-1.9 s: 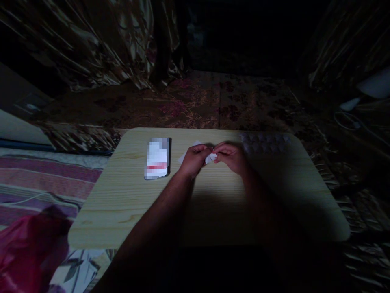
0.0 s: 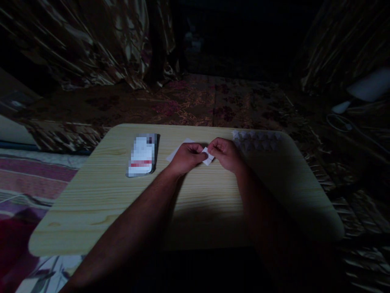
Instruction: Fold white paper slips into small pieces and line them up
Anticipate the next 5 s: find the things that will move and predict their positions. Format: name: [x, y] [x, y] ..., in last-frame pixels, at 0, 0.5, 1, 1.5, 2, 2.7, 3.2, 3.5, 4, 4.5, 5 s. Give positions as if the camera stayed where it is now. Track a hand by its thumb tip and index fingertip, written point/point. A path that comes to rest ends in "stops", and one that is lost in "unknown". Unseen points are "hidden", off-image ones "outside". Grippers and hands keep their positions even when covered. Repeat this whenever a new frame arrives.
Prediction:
left hand: [207, 156]/[204, 158] [208, 156]/[205, 158] [209, 156]/[205, 157] [209, 156]/[205, 157] [210, 156]/[205, 158] [210, 156]/[206, 158] [210, 157]/[208, 159] [208, 151]/[206, 153] [207, 151]/[205, 154] [205, 145]/[203, 150] [204, 145]/[204, 149]

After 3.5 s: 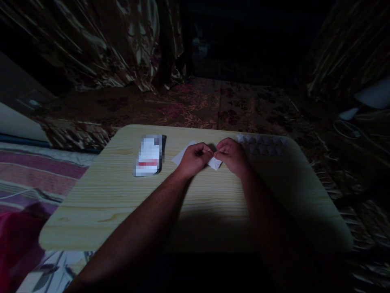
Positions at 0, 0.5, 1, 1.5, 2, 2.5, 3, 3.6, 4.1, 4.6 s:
small folded white paper: [214, 163] [214, 163] [213, 158] [212, 157] [213, 157] [214, 155] [213, 151] [215, 151] [213, 153] [212, 154]
left hand: [214, 153]/[212, 155] [213, 154]/[211, 156] [211, 148]/[209, 152] [211, 147]/[210, 151] [210, 148]/[209, 152] [209, 146]/[208, 150] [209, 146]/[207, 149] [209, 147]/[207, 150] [212, 150]/[210, 152] [212, 152]/[210, 152]
right hand: [214, 154]/[218, 149] [213, 154]/[218, 149] [214, 154]/[214, 154] [214, 153]/[213, 154] [213, 155]/[213, 157] [213, 155]/[213, 156] [214, 153]/[214, 153] [216, 152]/[215, 154] [213, 154]/[214, 157] [213, 155]/[212, 156]

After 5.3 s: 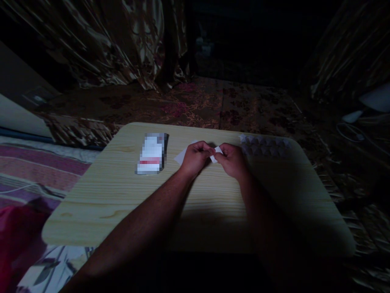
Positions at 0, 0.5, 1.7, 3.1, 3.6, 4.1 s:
small folded white paper: [216, 154] [216, 149] [211, 146] stops
right hand: [214, 154]/[215, 156] [220, 148]/[222, 144] [218, 149]/[216, 148] [219, 148]/[220, 154] [219, 151]/[219, 154] [219, 151]/[219, 154]

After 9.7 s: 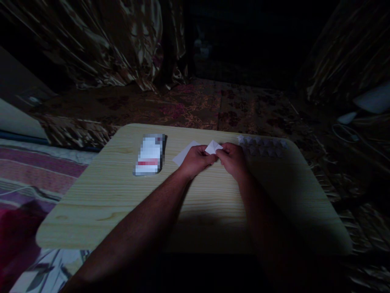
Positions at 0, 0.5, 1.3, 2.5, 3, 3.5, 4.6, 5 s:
left hand: [218, 159]/[214, 160] [217, 159]/[212, 161] [217, 161]/[214, 162] [217, 153]/[211, 154] [217, 150]/[211, 152] [215, 150]/[210, 152] [213, 143]/[210, 146] [212, 143]/[209, 146]

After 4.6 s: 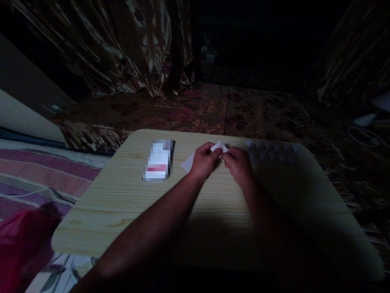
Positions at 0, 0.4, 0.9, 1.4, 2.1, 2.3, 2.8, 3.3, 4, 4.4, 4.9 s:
left hand: [223, 149]/[219, 151] [222, 149]/[218, 152] [223, 149]/[218, 154] [223, 150]/[218, 153] [219, 147]/[216, 148] [219, 148]/[217, 148] [219, 150]/[214, 137] [220, 151]/[215, 142] [222, 149]/[218, 149] stops
right hand: [223, 154]/[225, 159] [221, 154]/[224, 158] [221, 155]/[223, 159] [221, 155]/[223, 158] [223, 152]/[222, 153] [224, 152]/[225, 151] [221, 153]/[225, 148] [222, 153]/[223, 154] stops

